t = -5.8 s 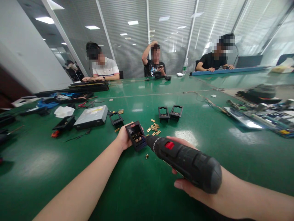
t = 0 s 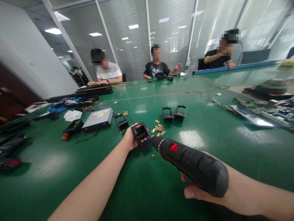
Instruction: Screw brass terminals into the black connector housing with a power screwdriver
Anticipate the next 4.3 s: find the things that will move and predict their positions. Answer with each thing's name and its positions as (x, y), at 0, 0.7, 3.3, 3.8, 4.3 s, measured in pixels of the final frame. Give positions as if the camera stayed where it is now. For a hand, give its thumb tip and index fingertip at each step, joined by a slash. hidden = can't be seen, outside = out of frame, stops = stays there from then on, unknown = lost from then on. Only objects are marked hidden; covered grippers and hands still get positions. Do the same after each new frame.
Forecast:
black power screwdriver: (190, 165) (188, 170) (189, 169) (189, 167) (189, 166)
right hand: (185, 195)/(184, 179) (182, 200)/(179, 182) (182, 198)/(178, 179) (184, 199)/(185, 183) (183, 195)/(186, 182)

